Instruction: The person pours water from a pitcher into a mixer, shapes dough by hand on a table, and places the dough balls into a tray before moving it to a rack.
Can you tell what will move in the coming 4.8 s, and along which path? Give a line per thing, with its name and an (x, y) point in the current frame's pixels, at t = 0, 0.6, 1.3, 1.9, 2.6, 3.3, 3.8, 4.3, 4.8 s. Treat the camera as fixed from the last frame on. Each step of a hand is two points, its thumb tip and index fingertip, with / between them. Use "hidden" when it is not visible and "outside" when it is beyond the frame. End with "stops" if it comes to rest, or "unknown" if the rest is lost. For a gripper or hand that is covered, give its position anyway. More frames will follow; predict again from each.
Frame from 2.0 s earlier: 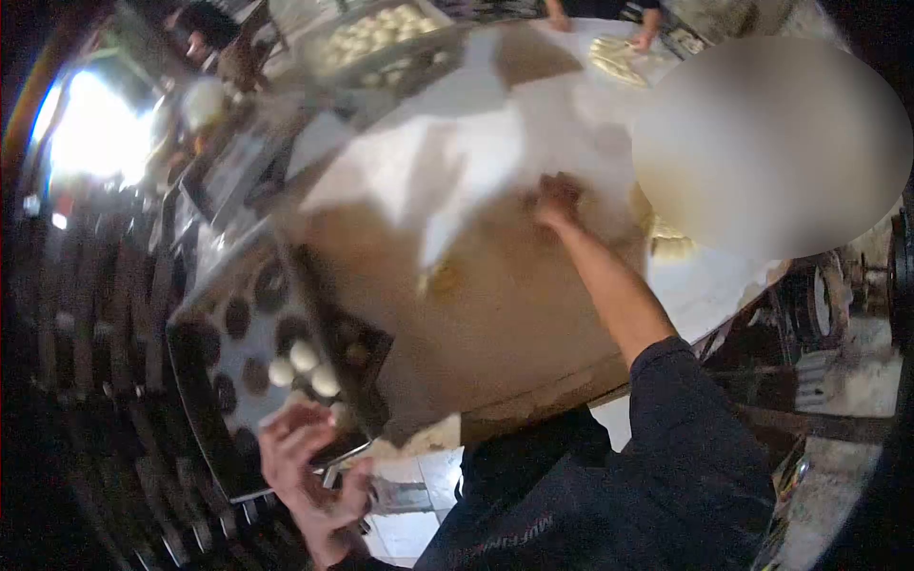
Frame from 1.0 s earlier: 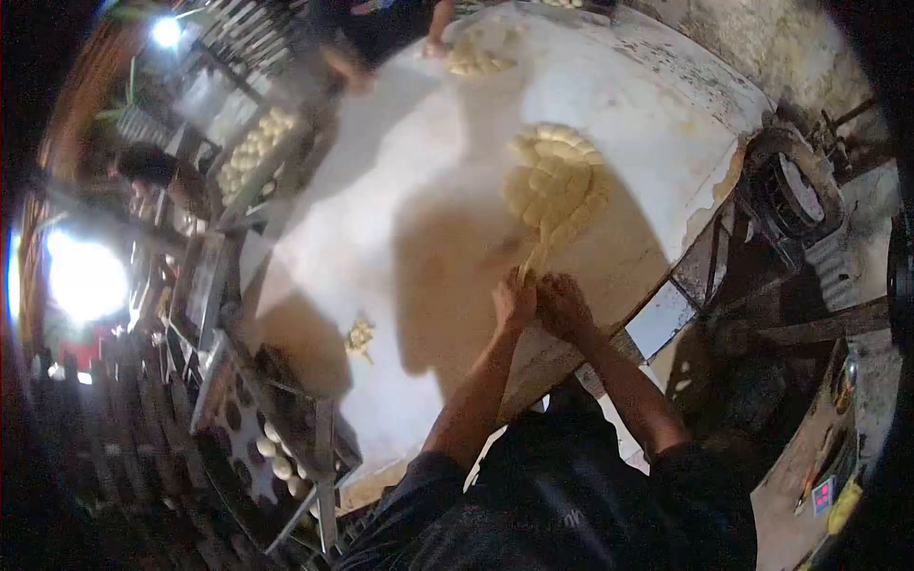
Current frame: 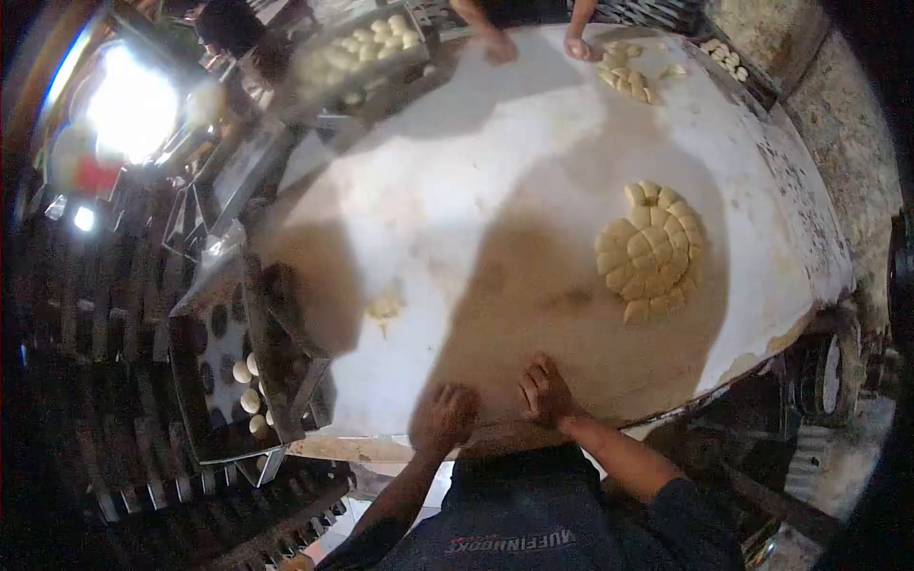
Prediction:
pale dough ball: (454, 407) (408, 387) (232, 390) (235, 345) stops
pale dough ball: (537, 390) (580, 340) (410, 338) (251, 336) stops
pale dough ball: hidden hidden hidden hidden (644, 315) (477, 400) (415, 371) (436, 354) (436, 342)
pale dough ball: hidden hidden hidden hidden (660, 311) (519, 401) (585, 365) (567, 333) (558, 310)
left hand: (471, 404)/(466, 394) (428, 381)/(427, 377) (231, 400)/(225, 374) (262, 468)/(244, 439) (649, 296)/(656, 304) (486, 394)/(494, 390) (449, 365)/(434, 349) (452, 341)/(449, 338) (450, 328)/(446, 330)
right hand: (520, 393)/(520, 370) (564, 333)/(569, 326) (375, 333)/(388, 332) (369, 347)/(372, 343) (677, 310)/(663, 304) (507, 403)/(535, 395) (565, 354)/(580, 349) (542, 340)/(555, 327) (529, 303)/(547, 299)

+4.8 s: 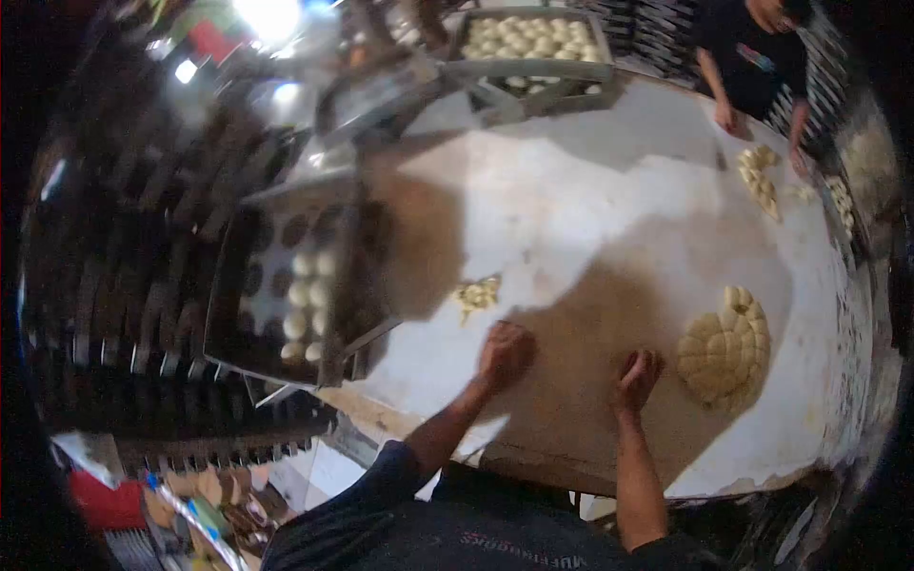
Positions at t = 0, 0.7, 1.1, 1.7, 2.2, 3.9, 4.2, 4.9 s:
pale dough ball: (508, 350) (336, 208) hidden hidden hidden hidden hidden (340, 209)
pale dough ball: (634, 371) (391, 258) hidden hidden hidden hidden hidden (337, 239)
pale dough ball: hidden hidden hidden (693, 367) (673, 350) (554, 367) (488, 362) (410, 384)
pale dough ball: hidden hidden hidden (714, 395) (692, 379) (606, 392) (645, 393) (442, 385)
left hand: (528, 343)/(523, 343) (339, 207)/(344, 191) (312, 166)/(312, 142) (709, 365)/(696, 358) (695, 336)/(695, 349) (568, 368)/(567, 359) (509, 356)/(510, 351) (426, 383)/(434, 366)
right hand: (614, 354)/(628, 357) (345, 249)/(354, 232) (386, 255)/(399, 248) (706, 391)/(703, 387) (713, 373)/(702, 360) (599, 385)/(605, 376) (626, 380)/(635, 374) (442, 385)/(443, 381)

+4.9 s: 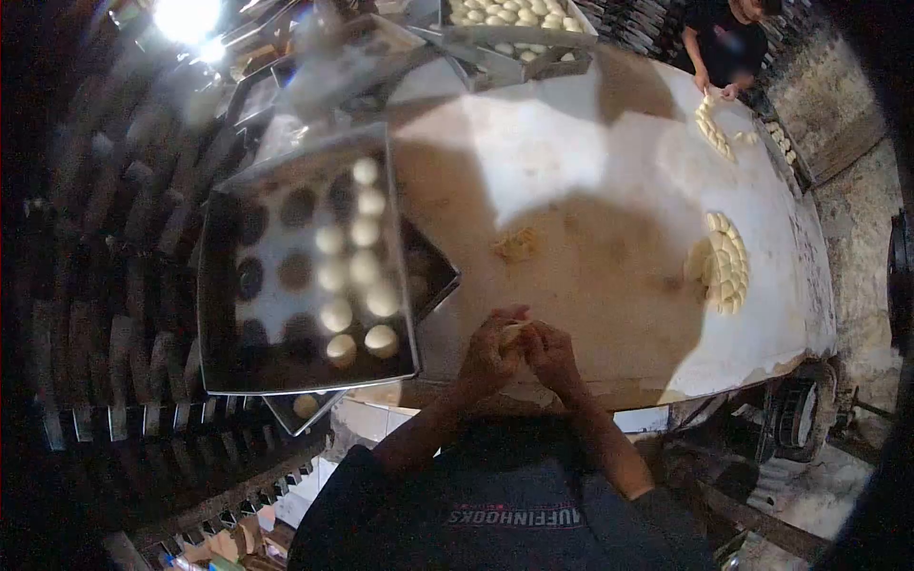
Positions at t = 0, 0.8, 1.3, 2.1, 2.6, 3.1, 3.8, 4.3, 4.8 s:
pale dough ball: (504, 340) (530, 359) (531, 335) (546, 355) (331, 204) hidden hidden hidden (343, 178)
pale dough ball: (524, 335) (574, 241) (661, 352) (657, 340) (421, 188) hidden hidden hidden (338, 205)
pale dough ball: hidden hidden hidden hidden hidden hidden (696, 249) (626, 307) (516, 359)
pale dough ball: hidden hidden hidden hidden hidden hidden hidden (632, 329) (661, 354)
left hand: (523, 333)/(526, 313) (559, 353)/(554, 344) (551, 324)/(547, 316) (561, 346)/(565, 327) (341, 213)/(325, 180) (552, 191)/(570, 137) (693, 242)/(690, 248) (633, 306)/(614, 300) (530, 349)/(525, 336)
right hand: (526, 336)/(522, 332) (572, 238)/(574, 225) (659, 340)/(663, 331) (647, 324)/(651, 321) (402, 177)/(406, 156) (578, 229)/(580, 234) (710, 283)/(693, 282) (635, 324)/(630, 329) (667, 353)/(674, 349)

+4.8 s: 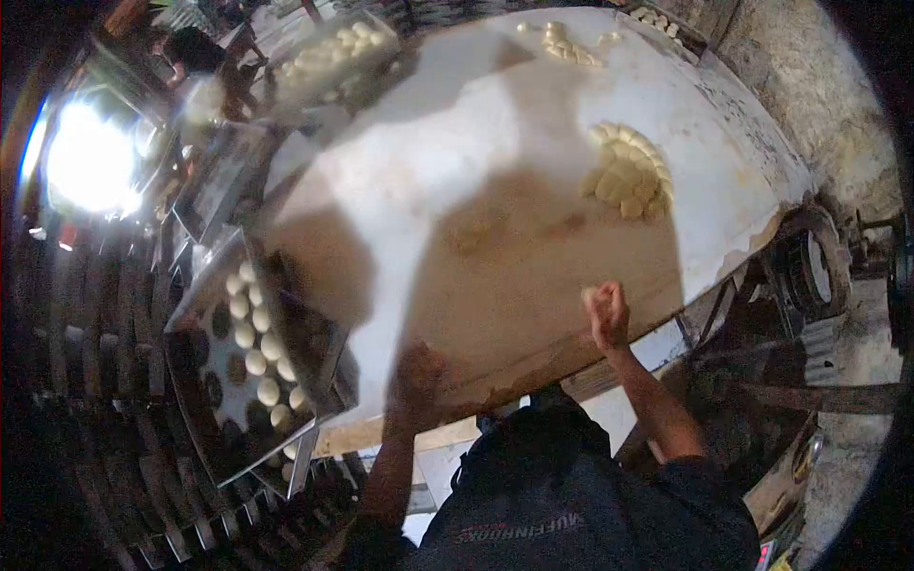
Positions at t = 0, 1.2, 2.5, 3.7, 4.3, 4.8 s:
pale dough ball: (421, 371) (421, 291) (248, 443) stops
pale dough ball: (593, 298) (558, 231) (263, 433) stops
pale dough ball: hidden hidden hidden (493, 296) (422, 337) (426, 318)
pale dough ball: hidden hidden hidden (527, 281) (595, 296) (573, 271)
left hand: (440, 356)/(428, 346) (428, 275)/(425, 273) (481, 305)/(464, 279) (504, 287)/(498, 281) (445, 327)/(428, 312) (440, 298)/(435, 295)
right hand: (595, 295)/(604, 287) (527, 226)/(542, 223) (499, 270)/(503, 272) (540, 277)/(537, 273) (577, 291)/(584, 276) (560, 258)/(560, 244)

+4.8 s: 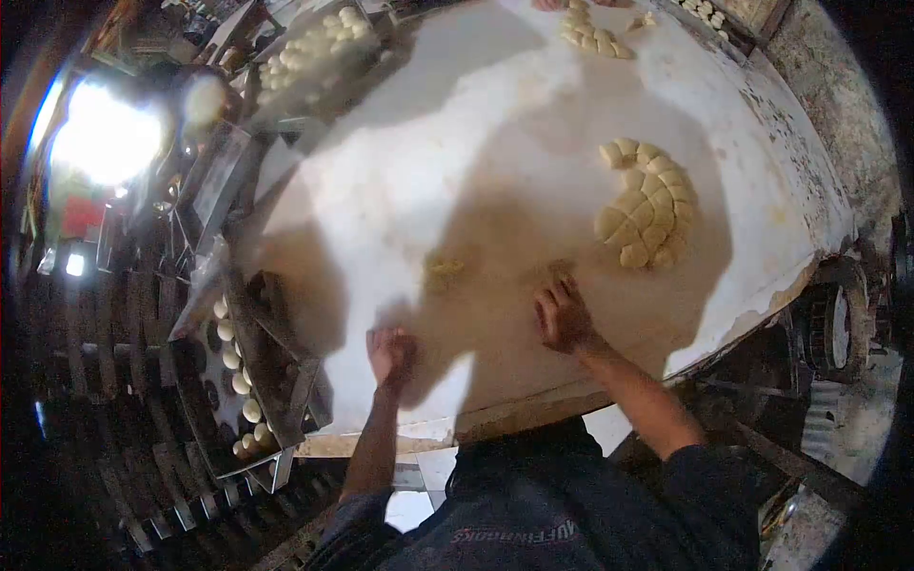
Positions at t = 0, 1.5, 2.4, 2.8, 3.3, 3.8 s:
pale dough ball: (396, 351) (230, 425) stops
pale dough ball: (556, 315) (240, 418) stops
pale dough ball: hidden hidden (622, 213) (483, 325) (378, 401) (437, 386)
pale dough ball: hidden hidden hidden (546, 352) (546, 365) (521, 378)
left hand: (408, 335)/(404, 330) (207, 437)/(188, 421) (643, 212)/(619, 215) (495, 322)/(486, 304) (382, 389)/(378, 381) (454, 373)/(448, 360)
right hand: (537, 308)/(541, 290) (226, 428)/(217, 418) (609, 322)/(617, 320) (535, 343)/(549, 340) (557, 359)/(560, 352) (504, 363)/(511, 352)

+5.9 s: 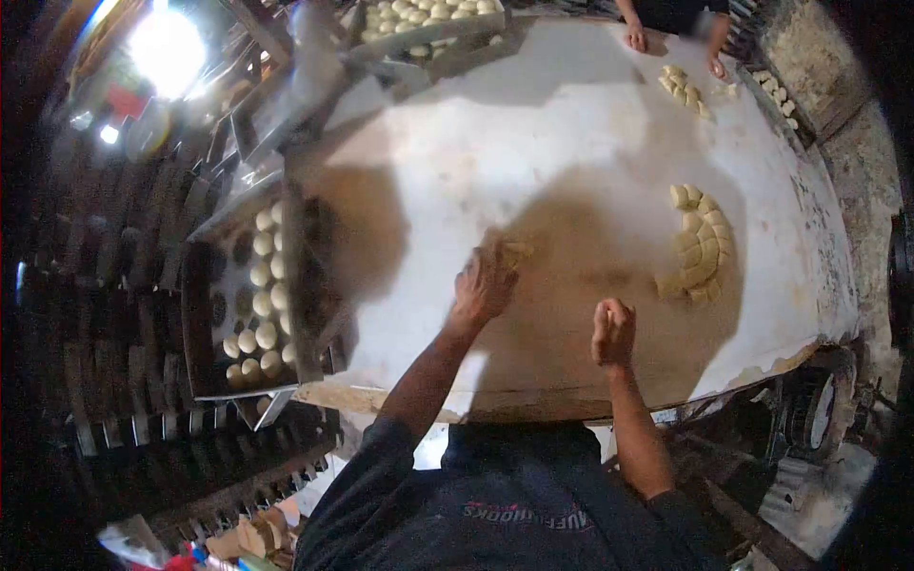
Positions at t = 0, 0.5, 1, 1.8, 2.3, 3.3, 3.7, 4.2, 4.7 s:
pale dough ball: (488, 280) (467, 311) (464, 317) (222, 328) hidden hidden (230, 319) stops
pale dough ball: (610, 327) (583, 315) (588, 314) (243, 314) hidden hidden (245, 313) stops
pale dough ball: hidden hidden hidden hidden hidden (570, 317) (406, 331) (474, 338) (459, 338)
pale dough ball: hidden hidden hidden hidden hidden (595, 363) (561, 371) (563, 353) (586, 347)
left hand: (515, 279)/(500, 249) (482, 303)/(477, 288) (468, 318)/(472, 308) (228, 323)/(218, 301) (612, 338)/(619, 313) (582, 317)/(581, 315) (420, 328)/(417, 318) (498, 332)/(488, 318) (470, 320)/(465, 312)
right hand: (597, 305)/(602, 313) (569, 306)/(577, 300) (566, 300)/(575, 296) (235, 322)/(228, 308) (629, 327)/(635, 327) (605, 347)/(613, 343) (563, 363)/(571, 356) (551, 346)/(563, 335) (575, 337)/(580, 324)

